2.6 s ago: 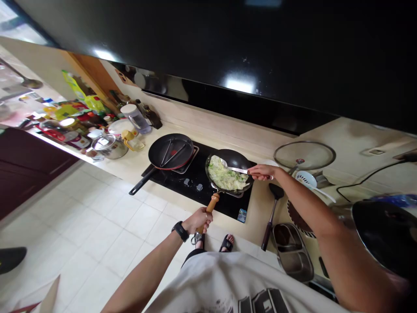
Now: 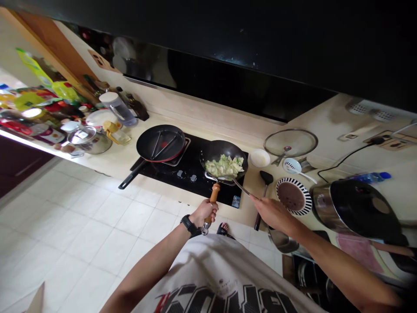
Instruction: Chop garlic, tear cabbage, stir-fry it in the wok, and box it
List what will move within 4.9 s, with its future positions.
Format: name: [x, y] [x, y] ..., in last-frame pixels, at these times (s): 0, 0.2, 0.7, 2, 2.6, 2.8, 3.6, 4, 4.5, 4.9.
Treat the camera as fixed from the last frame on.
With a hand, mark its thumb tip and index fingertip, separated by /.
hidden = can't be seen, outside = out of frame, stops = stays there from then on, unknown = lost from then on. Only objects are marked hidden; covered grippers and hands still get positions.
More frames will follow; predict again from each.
metal spatula: [242, 187] [241, 176] [244, 169] [233, 169] [237, 186] [239, 172] [236, 182] [244, 173] [232, 164] [235, 180]
right hand: [257, 203]/[248, 193] [248, 187]/[244, 180] [246, 181]/[243, 176] [236, 171]/[235, 174] [254, 202]/[245, 191] [241, 183]/[238, 176] [247, 197]/[240, 188] [248, 181]/[245, 176] [242, 166]/[237, 169] [249, 196]/[242, 188]

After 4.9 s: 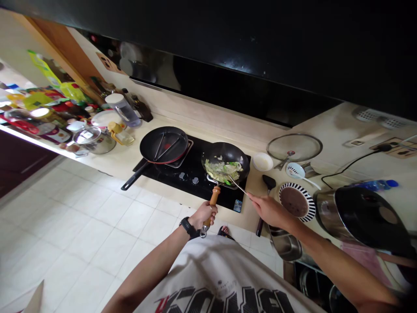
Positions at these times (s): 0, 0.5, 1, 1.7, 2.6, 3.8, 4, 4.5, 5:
black wok with wooden handle: [225, 163] [224, 164] [224, 163] [225, 163] [230, 161] [227, 171] [225, 173] [228, 166] [231, 163]
metal spatula: [237, 184] [228, 174] [237, 179] hidden [256, 175] [267, 179] [268, 179] [272, 174] [269, 173]
right hand: [252, 202]/[245, 193] [236, 188]/[234, 180] [248, 195]/[243, 186] unknown

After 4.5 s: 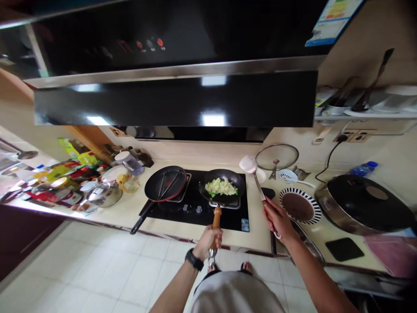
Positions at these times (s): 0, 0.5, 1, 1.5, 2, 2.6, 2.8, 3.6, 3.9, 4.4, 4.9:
metal spatula: [257, 183] [255, 183] [260, 186] [245, 187] [232, 192] [237, 203] [233, 192] [229, 190] [236, 196] [244, 190] [239, 190]
right hand: [266, 208]/[264, 200] [264, 206]/[261, 198] [266, 206]/[264, 200] [251, 195]/[249, 197] [237, 197]/[234, 197] [255, 215]/[246, 208] [242, 206]/[238, 198] [239, 205]/[235, 196] [248, 208]/[240, 200] [250, 201]/[245, 194] [250, 207]/[243, 197]

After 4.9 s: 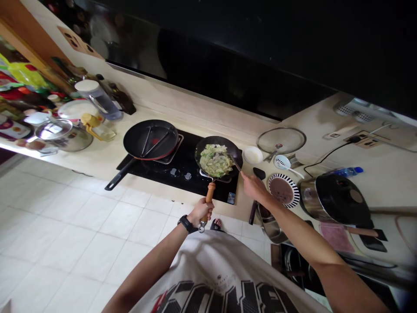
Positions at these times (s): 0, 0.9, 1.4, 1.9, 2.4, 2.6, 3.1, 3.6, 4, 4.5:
metal spatula: [237, 166] [238, 166] [232, 170] [233, 171] [239, 168] [233, 173] [231, 171] [226, 170] [231, 177] [231, 173]
right hand: [245, 185]/[240, 174] [248, 186]/[243, 174] [243, 185]/[237, 173] [241, 187]/[238, 175] [245, 186]/[240, 173] [241, 188]/[237, 176] [238, 187]/[234, 173] [233, 184]/[231, 174] [241, 191]/[236, 181] [237, 186]/[234, 175]

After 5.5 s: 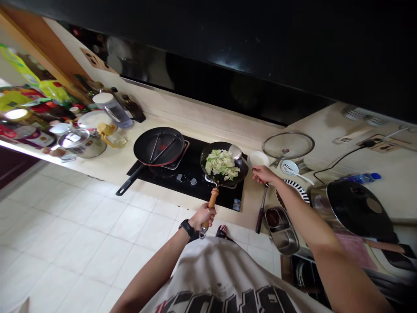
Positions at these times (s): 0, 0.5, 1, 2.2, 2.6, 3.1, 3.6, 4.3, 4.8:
metal spatula: [246, 162] [234, 171] [237, 182] [247, 162] [232, 169] [238, 188] [236, 183] [233, 183] [239, 183]
right hand: [252, 171]/[250, 168] [240, 178]/[235, 173] [254, 199]/[244, 188] [252, 174]/[251, 170] [241, 175]/[237, 173] [256, 207]/[246, 194] [247, 198]/[240, 187] [242, 197]/[238, 186] [246, 199]/[240, 188]

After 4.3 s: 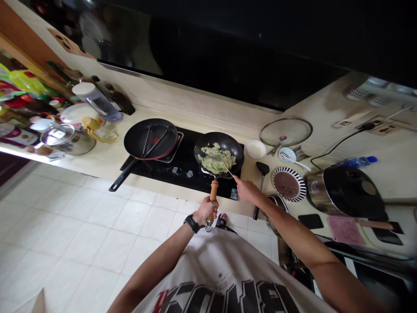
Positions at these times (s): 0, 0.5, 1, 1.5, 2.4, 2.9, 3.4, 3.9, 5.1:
metal spatula: [230, 172] [235, 172] [244, 155] [230, 160] [223, 163] [248, 165] [248, 163] hidden [230, 158]
left hand: [220, 204]/[215, 201] [221, 203]/[215, 201] [220, 204]/[214, 201] [216, 203]/[211, 200] [216, 201]/[212, 198] [202, 182]/[202, 187] [189, 174]/[193, 175] [212, 189]/[214, 200] [212, 188]/[206, 198]
right hand: [239, 185]/[235, 176] [242, 188]/[236, 178] [247, 173]/[246, 165] [236, 165]/[233, 165] [232, 179]/[229, 167] [255, 182]/[254, 174] [256, 181]/[254, 172] unknown

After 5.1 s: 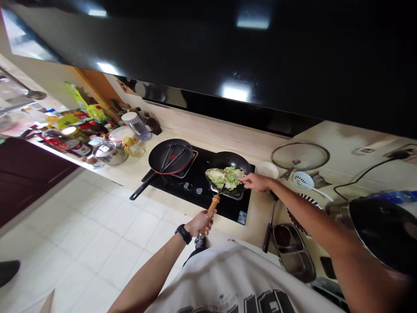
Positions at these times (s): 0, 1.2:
metal spatula: [238, 179] [237, 193]
right hand: [245, 187]/[238, 181] [245, 214]/[241, 199]

